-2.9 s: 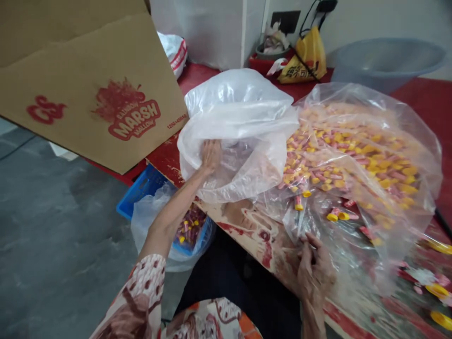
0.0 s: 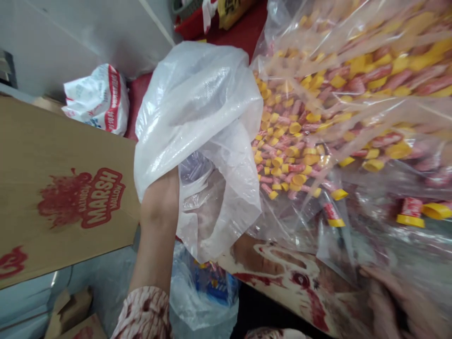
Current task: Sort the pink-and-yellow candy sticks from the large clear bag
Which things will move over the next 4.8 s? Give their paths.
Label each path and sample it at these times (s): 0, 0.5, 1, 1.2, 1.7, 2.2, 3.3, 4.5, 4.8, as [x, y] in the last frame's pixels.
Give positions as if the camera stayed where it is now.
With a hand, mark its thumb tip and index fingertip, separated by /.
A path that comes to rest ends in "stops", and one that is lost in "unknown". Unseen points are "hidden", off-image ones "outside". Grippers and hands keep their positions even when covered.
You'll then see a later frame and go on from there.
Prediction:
pink-and-yellow candy stick: [411, 213] [411, 213] [411, 213] [411, 213] [411, 213] [373, 227] [337, 264] hidden hidden
right hand: [365, 283]/[356, 272] [372, 282]/[350, 259] [375, 285]/[348, 255] [371, 282]/[348, 252] [438, 238]/[414, 209] [360, 229]/[351, 211] [338, 274]/[329, 250] [393, 259]/[403, 231] [361, 209]/[364, 207]

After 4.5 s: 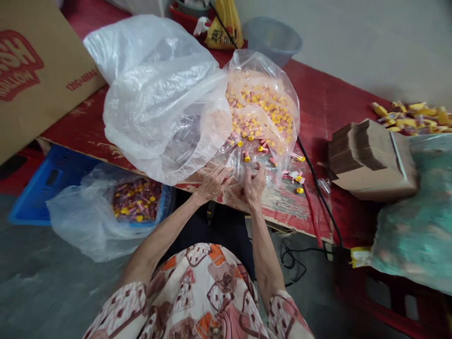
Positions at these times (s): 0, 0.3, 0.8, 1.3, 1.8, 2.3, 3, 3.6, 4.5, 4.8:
pink-and-yellow candy stick: hidden hidden [224, 178] [224, 173] [224, 175] [224, 175] [216, 182] hidden hidden hidden
pink-and-yellow candy stick: [246, 157] [246, 157] [248, 158] [254, 159] [254, 159] [251, 160] [238, 168] [238, 167] [237, 179] [239, 179]
left hand: [228, 177]/[233, 172] [230, 178]/[233, 174] [226, 173]/[225, 160] [226, 173]/[227, 164] [226, 172]/[226, 167] [224, 173]/[225, 167] [217, 181]/[221, 178] [139, 200]/[139, 193] [189, 159]/[188, 154] [217, 176]/[217, 169]
right hand: [249, 169]/[253, 161] [244, 157]/[246, 160] [245, 160]/[243, 159] [243, 159]/[240, 157] [243, 159]/[242, 159] [245, 161]/[243, 161] [242, 169]/[244, 166] [241, 170]/[241, 168] [243, 169]/[243, 165] [237, 179]/[235, 177]

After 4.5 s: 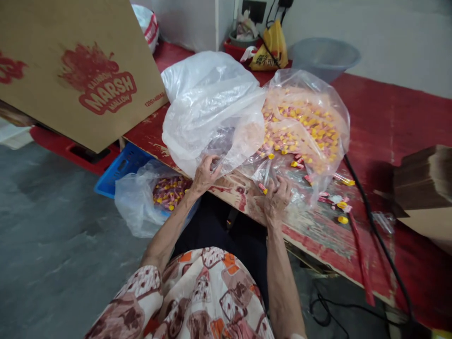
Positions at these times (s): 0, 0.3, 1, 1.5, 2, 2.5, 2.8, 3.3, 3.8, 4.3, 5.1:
pink-and-yellow candy stick: [263, 188] [266, 189] [252, 186] [266, 202] [262, 194] [263, 193] hidden hidden hidden hidden [255, 192]
left hand: [220, 163]/[219, 159] [243, 184]/[244, 177] [248, 181]/[245, 176] [257, 193]/[263, 193] [261, 191]/[260, 189] [265, 197]/[260, 195] [261, 197]/[263, 198] [260, 193]/[263, 194] [261, 197]/[266, 196] [259, 193]/[266, 191] [255, 190]/[259, 176]
right hand: [272, 181]/[272, 177] [264, 190]/[262, 188] [250, 185]/[252, 180] [286, 198]/[282, 190] [282, 196]/[277, 190] [282, 197]/[277, 190] [281, 196]/[276, 191] [281, 196]/[276, 191] [293, 173]/[300, 164] [284, 176]/[282, 170] [280, 178]/[279, 173]

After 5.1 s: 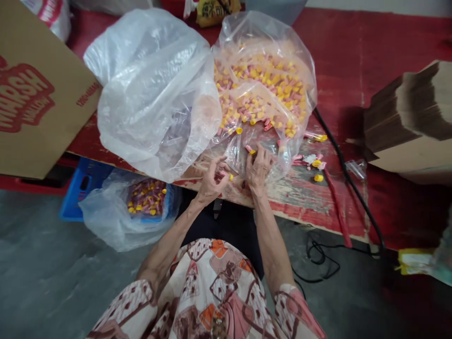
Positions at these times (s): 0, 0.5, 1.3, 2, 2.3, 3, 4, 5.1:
pink-and-yellow candy stick: [251, 150] [251, 150] [244, 152] [241, 152] [232, 159] [233, 157] stops
left hand: [227, 174]/[228, 159] [235, 171]/[239, 170] [230, 174]/[240, 165] [223, 169]/[223, 152] [226, 173]/[231, 163] [225, 172]/[230, 162] [215, 173]/[222, 166] [222, 175]/[227, 171]
right hand: [253, 154]/[251, 148] [253, 154]/[253, 150] [245, 154]/[245, 153] [241, 156]/[240, 154] [234, 161]/[232, 161] [235, 160]/[234, 159] stops

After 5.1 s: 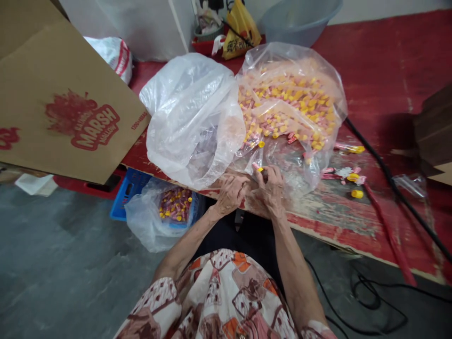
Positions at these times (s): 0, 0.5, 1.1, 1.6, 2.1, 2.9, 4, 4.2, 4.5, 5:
pink-and-yellow candy stick: [258, 169] [258, 167] [256, 168] [246, 174] [245, 177] [254, 182] [243, 176] [240, 176] [235, 178] hidden
pink-and-yellow candy stick: hidden hidden hidden hidden hidden hidden hidden [276, 173] [275, 169] [245, 173]
left hand: [245, 186]/[250, 182] [217, 167]/[220, 161] [211, 156]/[205, 148] [235, 169]/[232, 167] [246, 175]/[241, 175] [252, 179]/[250, 176] [245, 176]/[245, 173] [244, 177]/[246, 173] [244, 175]/[244, 173] [239, 171]/[240, 171]
right hand: [258, 169]/[258, 171] [260, 170]/[258, 170] [258, 170]/[256, 171] [249, 174]/[244, 173] [252, 176]/[246, 171] [266, 174]/[258, 170] [258, 183]/[254, 179] [273, 175]/[267, 169] [283, 161]/[275, 170] [253, 172]/[250, 175]

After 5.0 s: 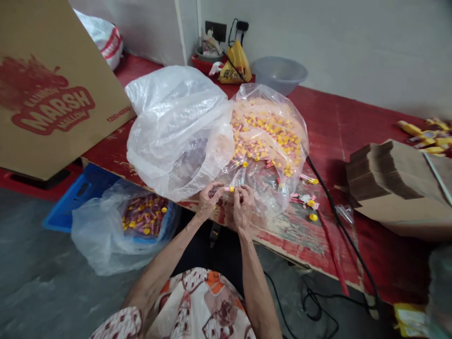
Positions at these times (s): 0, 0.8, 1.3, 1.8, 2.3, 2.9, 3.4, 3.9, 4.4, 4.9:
pink-and-yellow candy stick: [229, 189] [234, 198] [244, 194] [253, 189] hidden hidden hidden hidden hidden hidden
left hand: [225, 187]/[224, 186] [237, 191]/[233, 193] [245, 199]/[241, 197] [253, 193]/[253, 190] [250, 187]/[249, 188] [248, 190]/[249, 190] stops
right hand: [237, 189]/[233, 191] [254, 198]/[251, 192] [253, 201]/[250, 193] [257, 201]/[258, 193] [258, 201]/[260, 193] [256, 201]/[258, 192] [255, 200]/[257, 192] [255, 199]/[258, 191] [255, 199]/[259, 191] [254, 199]/[253, 190]

